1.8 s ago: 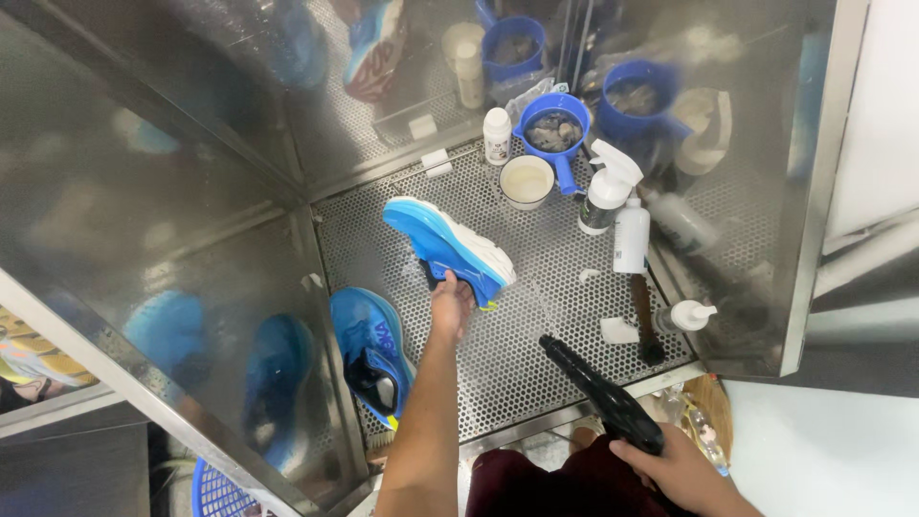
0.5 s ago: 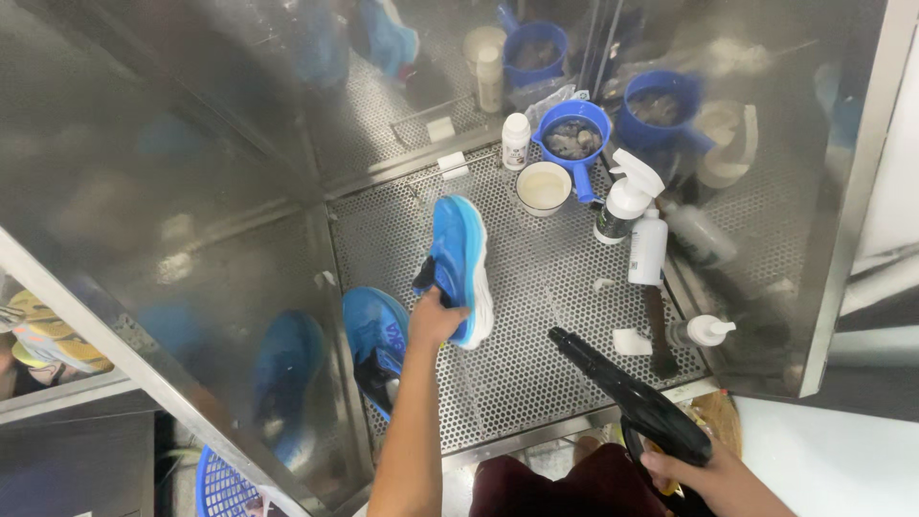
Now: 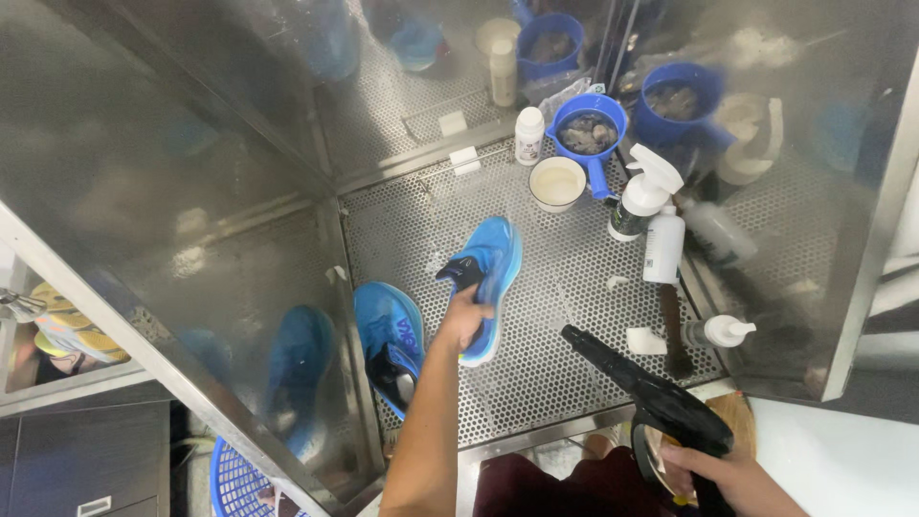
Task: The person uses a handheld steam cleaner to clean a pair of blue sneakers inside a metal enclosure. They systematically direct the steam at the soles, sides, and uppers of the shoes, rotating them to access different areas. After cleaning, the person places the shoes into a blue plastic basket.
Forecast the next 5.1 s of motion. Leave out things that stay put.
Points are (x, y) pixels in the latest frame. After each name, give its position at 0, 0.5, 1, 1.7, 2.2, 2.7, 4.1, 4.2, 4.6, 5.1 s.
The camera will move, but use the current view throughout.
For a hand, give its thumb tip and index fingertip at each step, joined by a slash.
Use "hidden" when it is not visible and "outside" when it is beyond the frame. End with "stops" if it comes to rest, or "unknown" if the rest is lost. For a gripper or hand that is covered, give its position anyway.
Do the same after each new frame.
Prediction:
black steam cleaner gun: (663, 402) (654, 387) (653, 383) (658, 375) (659, 381) (650, 381) (672, 383) (670, 387) (667, 385) (663, 385)
left hand: (495, 312)/(494, 280) (491, 317)/(491, 277) (494, 316)/(492, 288) (469, 283)/(471, 301) (491, 300)/(488, 293) (493, 273)/(500, 277) (527, 279)/(524, 274) stops
right hand: (661, 445)/(673, 454) (653, 424)/(670, 447) (649, 417)/(665, 440) (654, 414)/(664, 436) (651, 420)/(662, 442) (643, 424)/(653, 425) (668, 432)/(674, 434) (665, 434)/(672, 435) (661, 427)/(668, 432) (657, 428)/(671, 445)

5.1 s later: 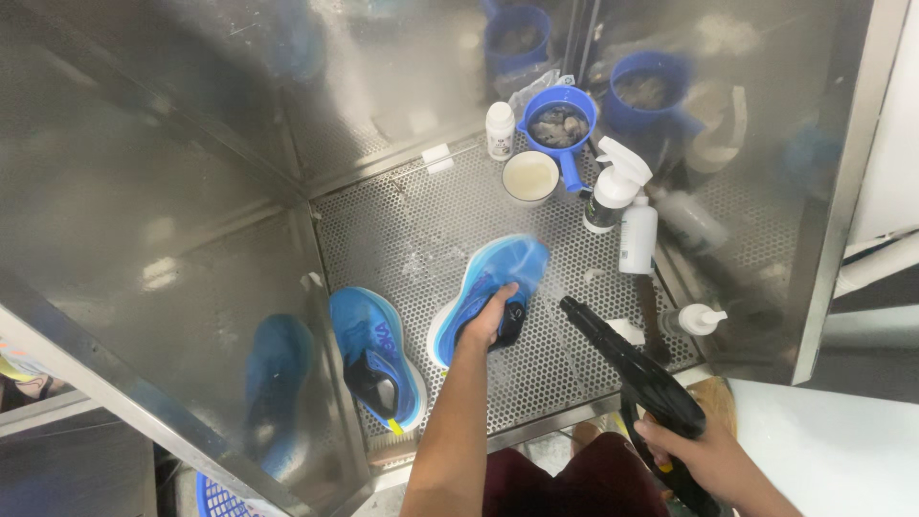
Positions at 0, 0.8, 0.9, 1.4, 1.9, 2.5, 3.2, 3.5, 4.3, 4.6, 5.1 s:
blue sneaker: (487, 294) (489, 297) (489, 297) (493, 299) (495, 314) (494, 304) (492, 303) (494, 304) (484, 289) (483, 273) (481, 282)
black steam cleaner gun: (646, 382) (645, 380) (645, 380) (649, 377) (658, 390) (655, 384) (647, 381) (649, 385) (668, 384) (667, 391) (649, 380)
left hand: (515, 284)/(515, 278) (518, 286)/(511, 281) (518, 286)/(511, 280) (526, 291)/(503, 279) (529, 297)/(512, 277) (528, 291)/(507, 269) (527, 290)/(506, 268) (527, 290)/(504, 268) (512, 277)/(500, 269) (493, 291)/(475, 260) (468, 296)/(454, 275)
right hand: (641, 426)/(655, 442) (636, 419)/(650, 434) (638, 421)/(650, 433) (641, 417)/(650, 417) (653, 437)/(659, 431) (648, 425)/(658, 431) (642, 429)/(651, 430) (644, 431)/(650, 432) (659, 430)/(662, 424) (657, 432)/(663, 432) (641, 421)/(648, 428)

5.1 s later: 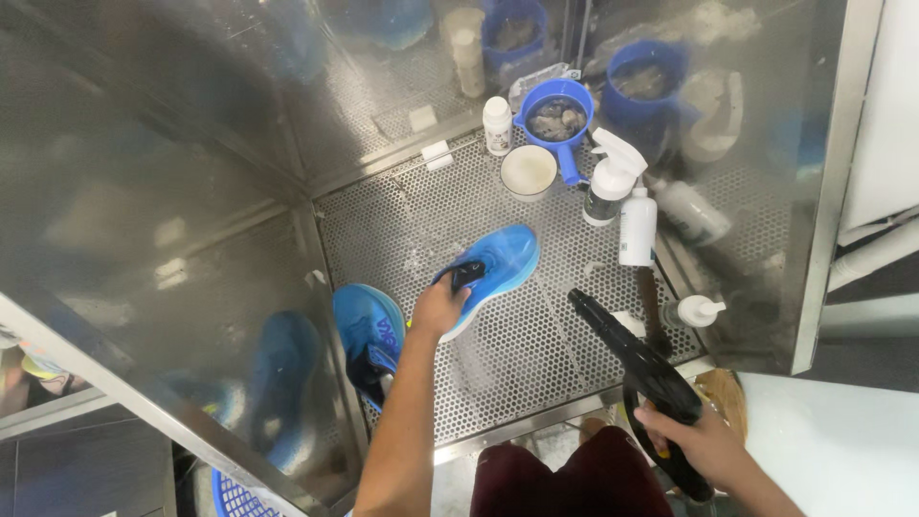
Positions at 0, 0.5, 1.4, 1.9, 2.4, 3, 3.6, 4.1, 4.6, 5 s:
blue sneaker: (481, 276) (469, 262) (478, 270) (474, 278) (474, 287) (467, 294) (444, 299) (434, 295) (416, 372) (391, 346)
blue sneaker: (369, 346) (369, 346) (369, 346) (369, 346) (369, 346) (369, 346) (351, 338) (312, 361) (311, 321) (441, 293)
black steam cleaner gun: (649, 371) (599, 395) (651, 382) (643, 398) (614, 386) (617, 376) (557, 333) (463, 282) (434, 328) (604, 312)
left hand: (468, 290)/(453, 269) (467, 270)/(453, 267) (507, 333)/(506, 310) (506, 287)/(504, 269) (472, 281)/(477, 279) (469, 311)/(480, 300) (413, 366)/(372, 371) (367, 376)/(350, 365) (375, 367)/(369, 359) (474, 340)/(487, 307)
right hand: (642, 412)/(649, 419) (609, 445)/(617, 449) (648, 426)/(652, 419) (648, 448)/(664, 446) (615, 434)/(639, 431) (611, 427)/(626, 415) (550, 373)/(548, 366) (456, 316)/(463, 302) (425, 350)/(429, 343) (594, 345)/(599, 351)

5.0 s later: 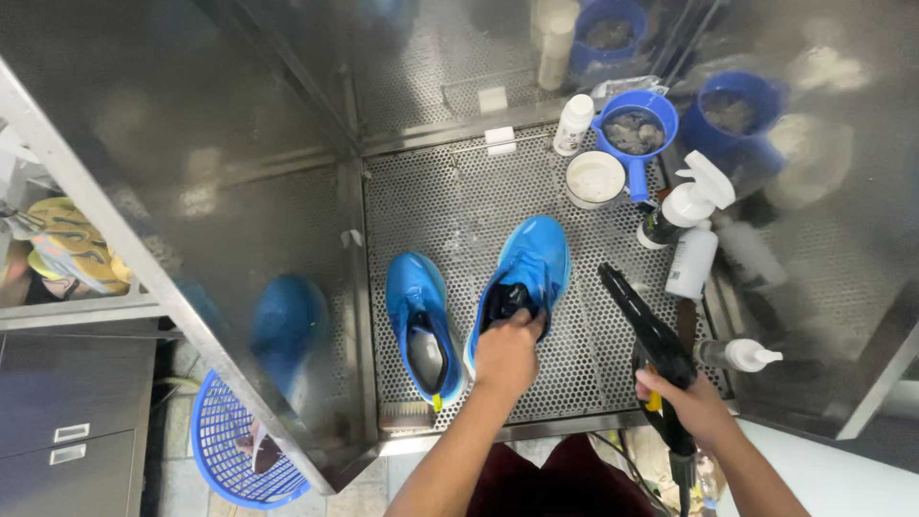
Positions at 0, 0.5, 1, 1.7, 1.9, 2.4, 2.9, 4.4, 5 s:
blue sneaker: (520, 294) (543, 318) (514, 308) (515, 310) (513, 311) (512, 312) (518, 318) (523, 324) (522, 324)
black steam cleaner gun: (659, 345) (685, 362) (690, 390) (690, 401) (687, 397) (686, 395) (686, 394) (670, 396) (673, 388)
left hand: (524, 345)/(544, 315) (570, 344)/(551, 315) (535, 297)/(520, 271) (528, 316)/(525, 278) (527, 316)/(525, 278) (524, 318)/(523, 280) (526, 329)/(532, 291) (541, 327)/(533, 298) (537, 327)/(532, 297)
right hand: (643, 376)/(643, 382) (675, 393)/(684, 408) (679, 427)/(692, 443) (680, 440)/(690, 457) (679, 438)/(693, 460) (675, 436)/(694, 458) (675, 437)/(683, 450) (666, 438)/(677, 452) (664, 428)/(686, 447)

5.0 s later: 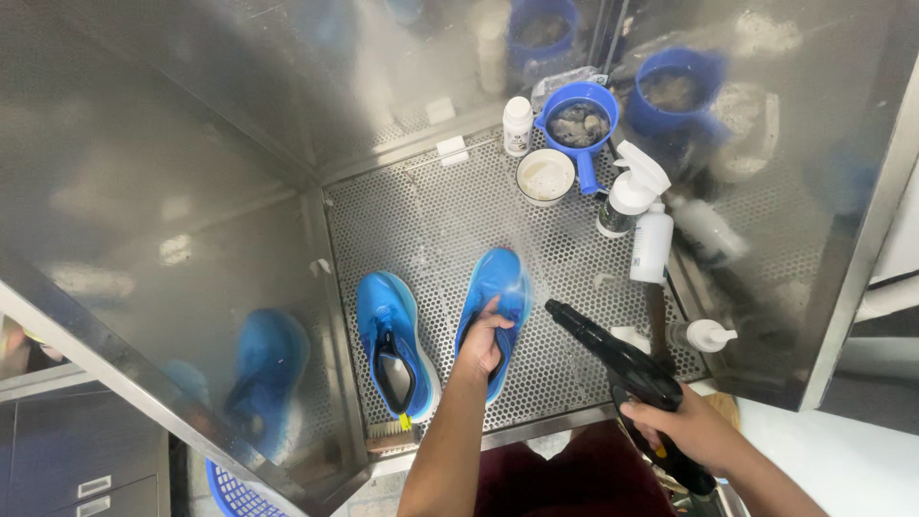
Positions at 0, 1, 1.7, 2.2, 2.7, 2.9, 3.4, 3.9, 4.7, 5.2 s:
black steam cleaner gun: (630, 368) (627, 363) (647, 372) (626, 378) (626, 373) (626, 373) (623, 369) (619, 378) (601, 388) (590, 397)
left hand: (508, 324)/(504, 295) (509, 324)/(505, 292) (510, 325)/(510, 292) (511, 301)/(507, 303) (514, 314)/(494, 312) (515, 316)/(510, 323) (517, 292)/(502, 300) (505, 321)/(489, 314) stops
right hand: (625, 408)/(649, 425) (623, 400)/(633, 411) (643, 419)/(645, 424) (622, 423)/(632, 432) (625, 416)/(635, 424) (620, 412)/(634, 421) (619, 412)/(628, 417) (613, 420)/(624, 425) (599, 436)/(619, 451) (589, 445)/(609, 461)

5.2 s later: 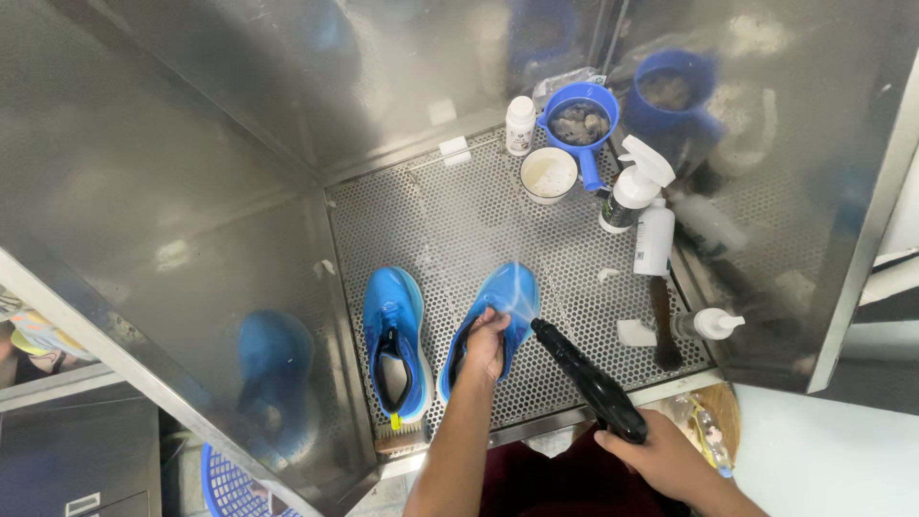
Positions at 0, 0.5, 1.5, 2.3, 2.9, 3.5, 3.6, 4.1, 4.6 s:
black steam cleaner gun: (599, 391) (593, 394) (585, 389) (584, 389) (626, 393) (633, 399) (639, 398) (627, 394) (619, 388)
left hand: (508, 317)/(493, 318) (509, 313)/(503, 308) (509, 313)/(506, 299) (510, 311)/(502, 309) (512, 314)/(503, 303) (517, 318)/(507, 314) stops
right hand: (600, 439)/(620, 453) (590, 439)/(605, 451) (583, 436)/(590, 441) (579, 434)/(599, 449) (616, 436)/(628, 444) (627, 444)/(639, 451) (631, 443)/(646, 445) (622, 437)/(637, 445) (616, 433)/(633, 447)

